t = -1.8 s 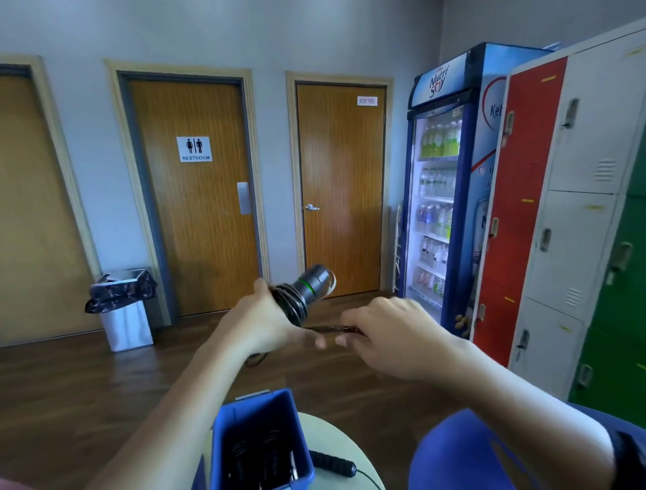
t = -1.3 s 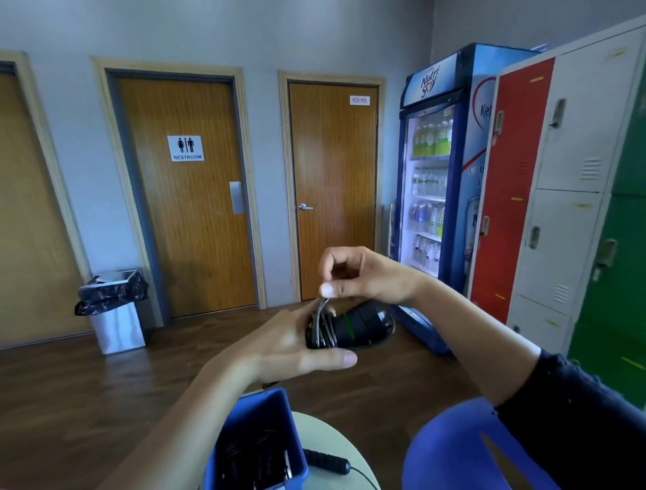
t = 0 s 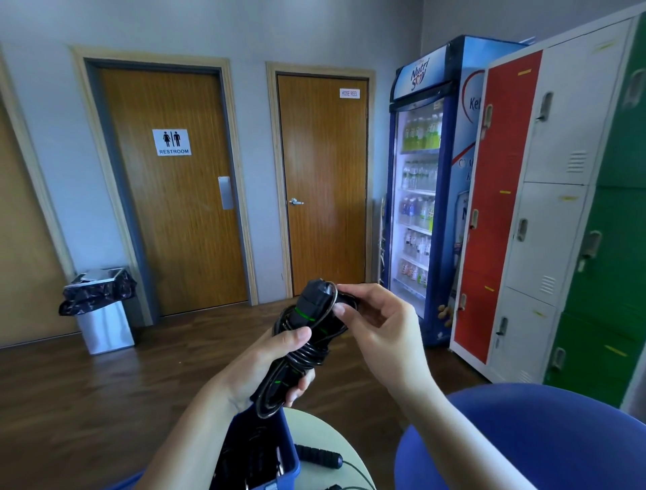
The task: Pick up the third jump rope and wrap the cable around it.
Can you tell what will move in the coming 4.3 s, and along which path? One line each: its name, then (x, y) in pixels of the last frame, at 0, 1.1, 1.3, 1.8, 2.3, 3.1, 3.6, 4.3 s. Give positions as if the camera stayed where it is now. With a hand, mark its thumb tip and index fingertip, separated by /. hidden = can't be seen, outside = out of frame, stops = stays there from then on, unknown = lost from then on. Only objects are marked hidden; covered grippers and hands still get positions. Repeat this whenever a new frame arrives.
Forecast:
black jump rope with green-striped handles: (301, 343) (306, 339) (307, 341) (306, 341) (307, 347) (325, 348) (325, 341) (317, 347)
left hand: (306, 337)/(310, 343) (318, 320)/(340, 350) (318, 320)/(341, 351) (318, 322)/(338, 356) (318, 331)/(342, 354) (332, 325)/(361, 352) (326, 312)/(365, 330) (353, 376)/(319, 347)
right hand: (335, 308)/(334, 291) (322, 299)/(349, 296) (324, 300)/(349, 301) (323, 297)/(339, 306) (338, 289)/(353, 302) (345, 295)/(343, 296) (336, 306)/(332, 299) (347, 274)/(329, 336)

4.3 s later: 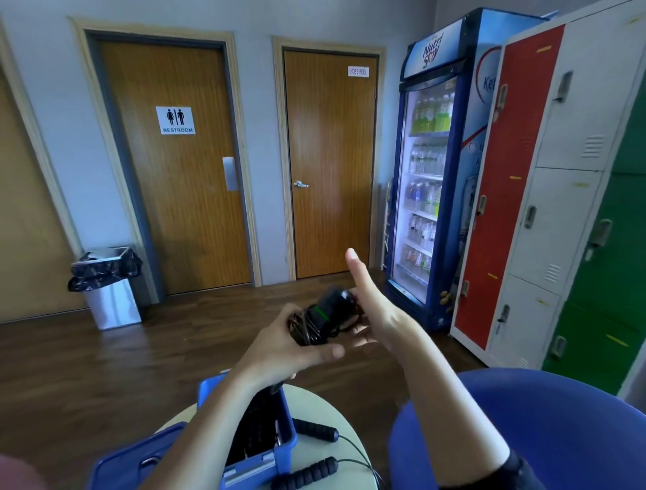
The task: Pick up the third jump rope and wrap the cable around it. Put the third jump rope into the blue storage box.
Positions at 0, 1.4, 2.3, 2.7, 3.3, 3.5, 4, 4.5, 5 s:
black jump rope with green-striped handles: (313, 323) (301, 308) (305, 321) (273, 346) (230, 396) (234, 413) (220, 438) (220, 432) (223, 433)
left hand: (347, 351)/(316, 324) (261, 273)/(261, 292) (266, 287)/(265, 310) (226, 327)/(234, 345) (197, 394)/(197, 402) (187, 410)/(184, 410) (199, 429)/(197, 414) (203, 432)/(198, 417) (265, 469)/(263, 459)
right hand: (345, 252)/(326, 314) (342, 273)/(336, 292) (334, 281)/(339, 302) (296, 308)/(302, 331) (234, 385)/(238, 385) (230, 407)/(247, 399) (215, 429)/(238, 422) (214, 433)/(239, 419) (307, 420)/(311, 415)

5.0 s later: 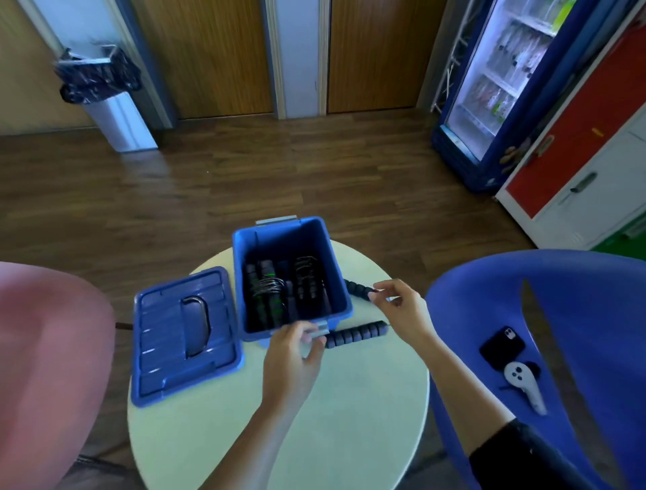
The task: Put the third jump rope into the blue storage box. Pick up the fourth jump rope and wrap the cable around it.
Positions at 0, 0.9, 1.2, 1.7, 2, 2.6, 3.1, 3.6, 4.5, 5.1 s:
black jump rope with ribbed foam handles: (360, 315) (359, 311) (376, 321) (422, 324) (462, 291) (502, 268) (500, 187) (510, 144) (539, 169) outside
left hand: (321, 339)/(318, 329) (360, 356)/(359, 334) (371, 350)/(375, 331) (411, 350)/(425, 327) (452, 314)/(467, 291) (515, 324)/(469, 248) (565, 171)/(530, 176) (577, 163)/(559, 122) outside/(604, 190) outside
right hand: (370, 294)/(373, 288) (378, 301)/(379, 292) (402, 315)/(399, 309) (448, 347)/(443, 310) (477, 330)/(478, 278) (532, 298)/(509, 248) (565, 225)/(558, 284) (534, 252)/(527, 339) (643, 113)/(598, 213) outside

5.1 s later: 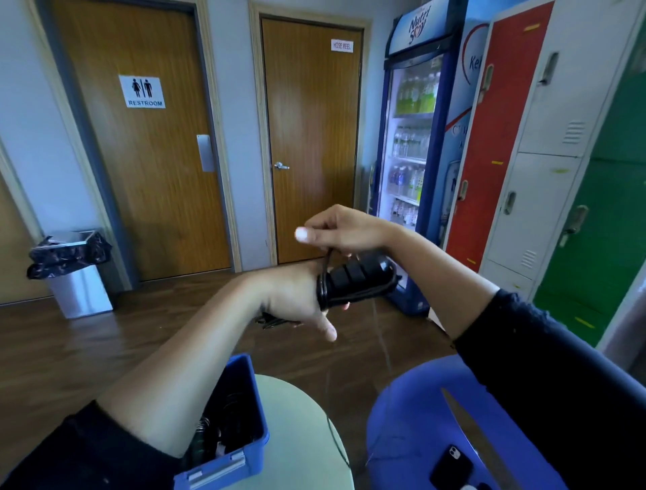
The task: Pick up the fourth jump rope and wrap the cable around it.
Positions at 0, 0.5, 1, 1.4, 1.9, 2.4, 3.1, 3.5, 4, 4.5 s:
black jump rope with ribbed foam handles: (341, 286) (282, 224) (324, 279) (325, 251) (288, 244) (339, 271) (296, 242) (330, 272) (332, 255) (275, 229)
left hand: (340, 337)/(337, 322) (319, 256)/(300, 238) (315, 326)/(311, 284) (337, 299)/(336, 259) (311, 276)/(283, 248) (347, 319)/(348, 291) (337, 268)/(304, 248) (349, 307)/(327, 248) (361, 297)/(345, 243) (323, 246)/(294, 244)
right hand: (293, 238)/(327, 245) (323, 235)/(330, 275) (308, 254)/(319, 259) (335, 254)/(348, 269) (341, 263)/(357, 288) (317, 248)/(325, 240) (334, 252)/(342, 286) (316, 246)/(312, 253) (336, 235)/(332, 246) (343, 258)/(350, 293)

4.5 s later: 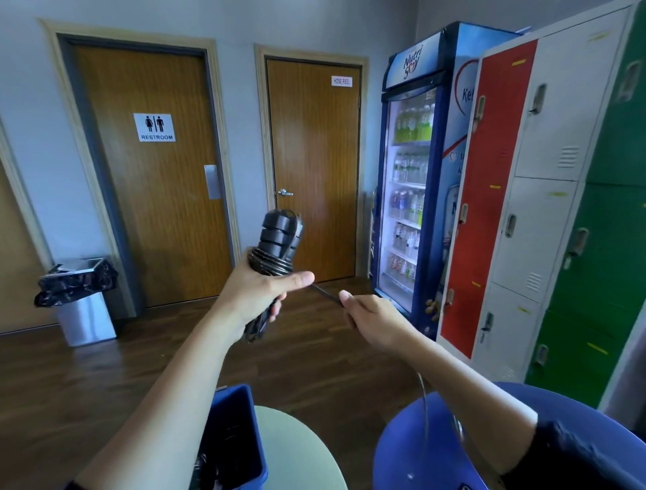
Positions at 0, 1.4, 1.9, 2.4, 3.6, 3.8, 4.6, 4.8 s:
black jump rope with ribbed foam handles: (272, 262) (316, 274) (310, 284) (356, 305) (342, 303) (340, 306) (333, 299) (328, 296)
left hand: (317, 278)/(290, 275) (360, 285)/(341, 284) (349, 313)/(311, 282) (390, 350)/(365, 332) (371, 330)/(347, 306) (367, 333)/(342, 308) (364, 333)/(338, 293) (359, 325)/(336, 287)
right hand: (338, 288)/(346, 324) (347, 284)/(350, 324) (363, 344)/(375, 334) (357, 322)/(339, 288) (344, 300)/(343, 276) (341, 306)/(348, 282) (340, 308)/(335, 276) (350, 293)/(354, 267)

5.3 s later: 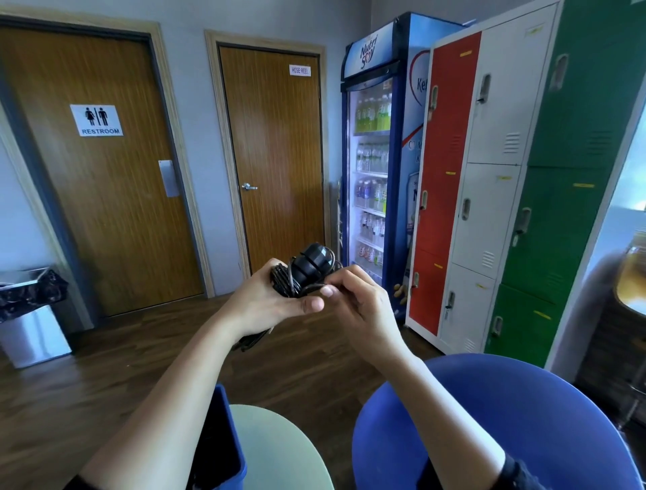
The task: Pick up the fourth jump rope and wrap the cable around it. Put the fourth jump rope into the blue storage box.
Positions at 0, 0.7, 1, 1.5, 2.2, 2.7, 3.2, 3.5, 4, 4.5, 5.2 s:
black jump rope with ribbed foam handles: (294, 280) (287, 290) (296, 293) (292, 294) (291, 287) (290, 287) (286, 298) (279, 336) (262, 375) (229, 413) (190, 449)
left hand: (332, 304)/(317, 279) (323, 318)/(293, 286) (325, 335)/(290, 283) (306, 333)/(296, 262) (265, 258)/(266, 265) (270, 256)/(269, 265) (259, 268)/(258, 287) (245, 312)/(250, 332) (231, 359)/(239, 377) (202, 414)/(208, 420) (140, 441)/(144, 441)
right hand: (324, 284)/(323, 292) (320, 322)/(314, 332) (348, 246)/(328, 286) (304, 252)/(311, 278) (314, 238)/(313, 254) (322, 245)/(313, 267) (321, 247)/(312, 264) (297, 288)/(302, 306) (260, 371)/(265, 372) (232, 404)/(231, 411) (181, 440)/(194, 437)

